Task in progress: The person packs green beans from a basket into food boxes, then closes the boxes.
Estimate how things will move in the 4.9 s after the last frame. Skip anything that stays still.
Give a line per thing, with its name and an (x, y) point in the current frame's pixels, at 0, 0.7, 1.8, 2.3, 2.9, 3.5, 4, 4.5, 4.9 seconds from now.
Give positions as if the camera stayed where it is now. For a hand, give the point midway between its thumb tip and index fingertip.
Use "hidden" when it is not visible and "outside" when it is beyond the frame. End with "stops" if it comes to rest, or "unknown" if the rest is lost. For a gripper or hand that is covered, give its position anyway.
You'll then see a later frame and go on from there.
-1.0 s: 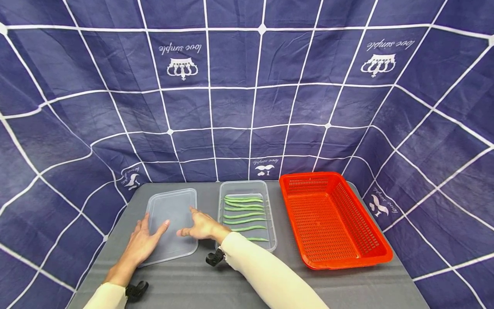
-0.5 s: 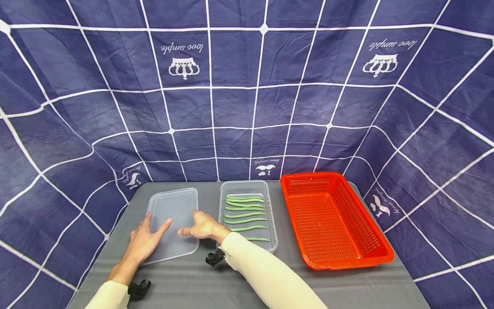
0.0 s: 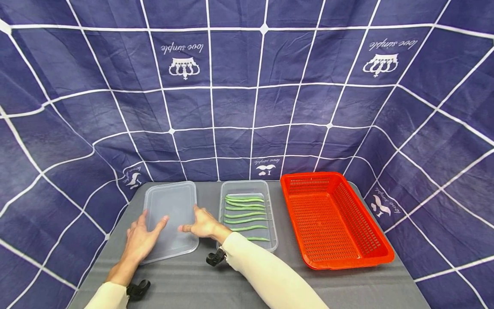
translucent plastic lid: (170, 221) (167, 212) (170, 201) (182, 192) (201, 187) (223, 183) (233, 180) (235, 174) (238, 173)
left hand: (148, 216) (138, 211) (138, 197) (149, 189) (170, 182) (193, 178) (203, 176) stops
right hand: (182, 219) (183, 209) (190, 198) (202, 189) (223, 183) (245, 179) (257, 177) (261, 176) (267, 177)

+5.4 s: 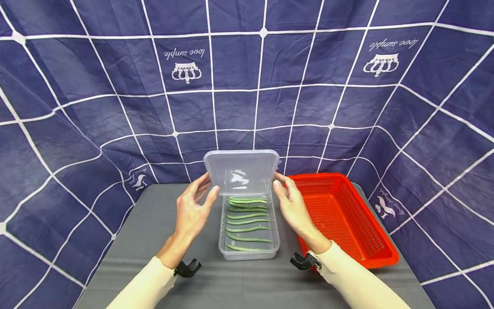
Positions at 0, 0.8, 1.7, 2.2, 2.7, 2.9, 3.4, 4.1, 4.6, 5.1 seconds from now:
translucent plastic lid: (242, 173) (244, 180) (244, 192) (247, 195) (247, 202) (247, 205) (247, 210) (248, 211) stops
left hand: (210, 181) (212, 190) (212, 199) (216, 206) (219, 219) (219, 223) (221, 230) (222, 232) (223, 236) (223, 231)
right hand: (272, 179) (278, 186) (276, 192) (272, 197) (269, 205) (267, 208) (266, 214) (266, 218) (266, 223) (264, 223)

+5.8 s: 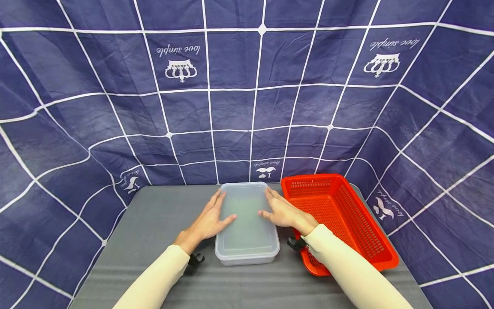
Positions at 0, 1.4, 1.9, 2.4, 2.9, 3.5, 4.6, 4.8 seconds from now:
left hand: (226, 205) (231, 199) (231, 199) (231, 210) (233, 223) (233, 227) stops
right hand: (260, 201) (255, 194) (256, 196) (258, 208) (257, 224) (259, 230) stops

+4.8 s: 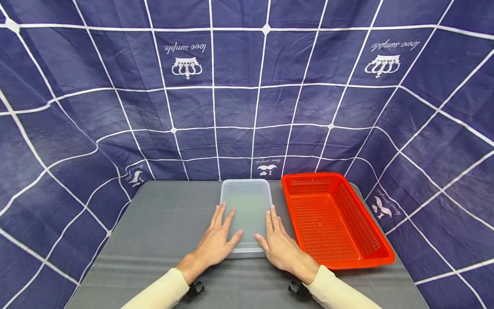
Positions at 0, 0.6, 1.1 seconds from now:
left hand: (235, 222) (222, 215) (207, 209)
right hand: (259, 226) (263, 219) (273, 214)

